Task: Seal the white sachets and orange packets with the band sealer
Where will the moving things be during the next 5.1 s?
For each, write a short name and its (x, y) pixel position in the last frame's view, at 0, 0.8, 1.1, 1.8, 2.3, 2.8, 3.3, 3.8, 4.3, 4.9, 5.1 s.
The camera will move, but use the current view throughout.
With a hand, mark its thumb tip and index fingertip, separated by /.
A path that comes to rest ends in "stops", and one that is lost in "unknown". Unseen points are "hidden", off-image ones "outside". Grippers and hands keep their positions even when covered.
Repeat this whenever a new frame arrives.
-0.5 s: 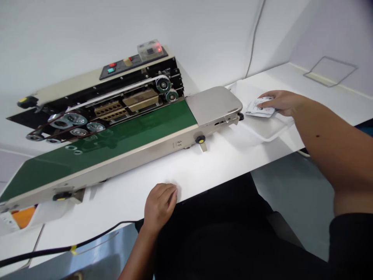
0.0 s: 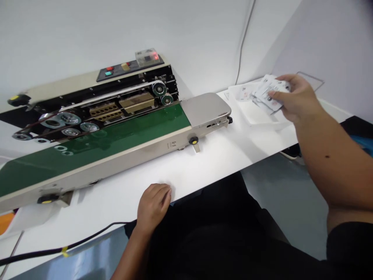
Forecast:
bunch of white sachets: (270, 93) (219, 146) (226, 149) stops
white plastic tray: (261, 110) (261, 110) (261, 110) (255, 104) (283, 104) stops
white sachet: (242, 94) (242, 94) (242, 94) hidden hidden hidden hidden (247, 111) (174, 194) (168, 178) (175, 106)
white sachet: hidden hidden hidden hidden hidden hidden hidden (261, 117) (174, 190) (165, 189) (166, 187)
left hand: (168, 191)/(171, 190) (168, 193)/(171, 191) (168, 192)/(171, 191) (167, 191)/(170, 187) (167, 193)/(171, 189) (166, 191)/(170, 189) (167, 189)/(171, 187) (170, 193)/(173, 188) (179, 188)/(176, 184) (166, 187)/(165, 183) (167, 186)/(166, 182)
right hand: (267, 94)/(275, 79) (223, 147)/(223, 134) (253, 91)/(257, 89) (244, 78)/(247, 78) (226, 93)/(225, 94) (226, 97)/(228, 97) unknown

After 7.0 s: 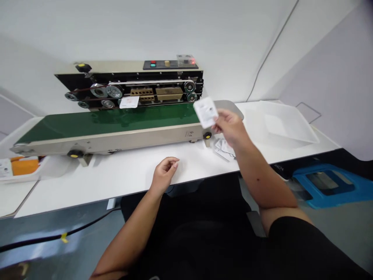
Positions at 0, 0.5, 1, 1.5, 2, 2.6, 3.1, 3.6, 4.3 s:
bunch of white sachets: (224, 149) (224, 149) (224, 149) (224, 149) (224, 149) (224, 149) (224, 149) (224, 149) (211, 159)
white sachet: (206, 112) (193, 97) (175, 98) (175, 98) (175, 98) (175, 98) (175, 98) (175, 98) hidden
white sachet: hidden hidden hidden (246, 150) (189, 170) (176, 152) (210, 100) (55, 122) (55, 122)
left hand: (178, 163)/(178, 162) (177, 164)/(178, 164) (180, 164)/(180, 165) (181, 164)/(181, 165) (184, 170)/(183, 156) (177, 160)/(176, 158) (179, 164)/(178, 161) (177, 164)/(178, 161) (192, 177)/(191, 165)
right hand: (210, 121)/(207, 117) (197, 100)/(198, 97) (241, 143)/(241, 137) (245, 151)/(249, 147) (196, 173)/(194, 178) (205, 164)/(201, 158) (216, 113)/(217, 106) (208, 103)/(210, 95) (213, 163)/(211, 150)

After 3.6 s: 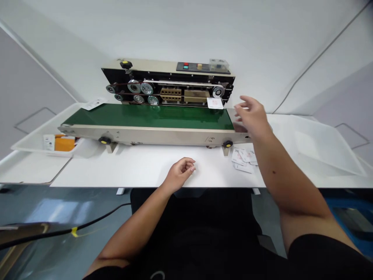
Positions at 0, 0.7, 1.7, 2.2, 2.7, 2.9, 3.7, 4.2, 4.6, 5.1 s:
bunch of white sachets: (244, 159) (227, 168) (195, 170) (202, 166) (202, 166) (202, 166) (193, 167) (201, 163) stops
white sachet: hidden hidden (189, 159) (219, 133) (218, 102) (210, 105) stops
white sachet: hidden hidden hidden hidden hidden hidden hidden (186, 161) (240, 105) (94, 109)
left hand: (194, 167)/(194, 163) (206, 182)/(207, 170) (181, 164)/(183, 158) (198, 179)/(200, 162) (197, 175)/(197, 161) (196, 173)/(195, 159) (192, 172)/(187, 163) (191, 177)/(188, 175) (199, 184)/(200, 170) (198, 179)/(197, 165)
right hand: (236, 109)/(239, 102) (229, 171)/(228, 158) (202, 169)/(200, 160) (223, 143)/(223, 135) (227, 104)/(227, 104) (224, 131)/(222, 126) (196, 170)/(195, 163) (189, 172)/(188, 170) (241, 112)/(239, 110) (231, 108)/(230, 104)

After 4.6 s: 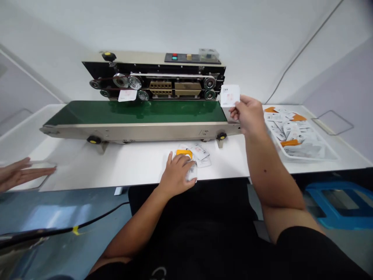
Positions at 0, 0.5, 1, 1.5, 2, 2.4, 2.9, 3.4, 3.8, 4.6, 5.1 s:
white sachet: (230, 96) (74, 106) (74, 106) (74, 106) (74, 106) (74, 106) (74, 106) (74, 106) (74, 106) hidden hidden
white sachet: hidden hidden hidden (178, 163) (217, 99) (94, 100) stops
white sachet: hidden hidden hidden hidden hidden (178, 162) (190, 157) (216, 95) (134, 95) stops
orange packet: (184, 153) (184, 153) (182, 155) (185, 155) (185, 155) (188, 159) (184, 163) (188, 161) (177, 156) (224, 99) (196, 94)
left hand: (194, 178)/(195, 165) (194, 173)/(192, 159) (177, 159)/(177, 156) (173, 159)/(169, 162) (193, 174)/(194, 161) (191, 170)/(178, 148) (197, 179)/(184, 152) (188, 168)/(189, 156) (186, 167)/(174, 154) (192, 167)/(188, 153) (189, 165)/(189, 153)
right hand: (233, 103)/(230, 101) (222, 100)/(221, 96) (207, 161)/(204, 160) (188, 170)/(186, 166) (233, 100)/(231, 101) (223, 99)/(222, 96) (200, 157)/(197, 154) (220, 97)/(222, 97) (208, 137)/(204, 130) (229, 97)/(234, 88) (221, 116)/(221, 108)

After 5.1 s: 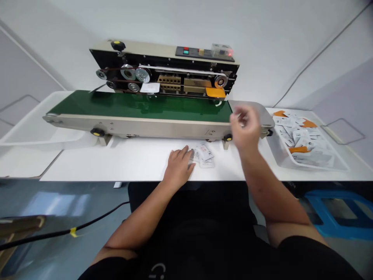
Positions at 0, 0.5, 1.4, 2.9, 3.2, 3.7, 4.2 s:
white sachet: hidden hidden (207, 163) (182, 92) stops
white sachet: hidden hidden hidden hidden (186, 152) (241, 110) (111, 86)
left hand: (193, 164)/(193, 152) (195, 163)/(197, 152) (193, 166)/(197, 160) (196, 162)/(200, 157) (180, 150)/(180, 151) (198, 167)/(199, 151) (193, 160)/(192, 160)
right hand: (232, 117)/(232, 108) (203, 165)/(199, 154) (212, 158)/(206, 149) (209, 160)/(200, 154) (211, 157)/(206, 150) (240, 110)/(241, 104) (238, 95)/(238, 92)

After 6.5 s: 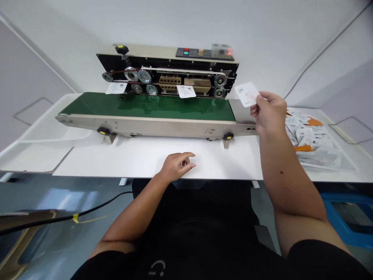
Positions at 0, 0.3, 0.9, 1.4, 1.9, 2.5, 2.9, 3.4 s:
white sachet: (247, 94) (225, 90) (200, 87) (200, 87) (200, 87) (200, 87) hidden hidden
bunch of white and orange packets: hidden hidden (309, 148) (309, 148) (304, 148) (336, 136) (364, 125) (291, 139)
right hand: (251, 97)/(253, 97) (229, 92)/(234, 90) (310, 138)/(320, 125) (311, 155)/(314, 138) (302, 156)/(297, 147) unknown

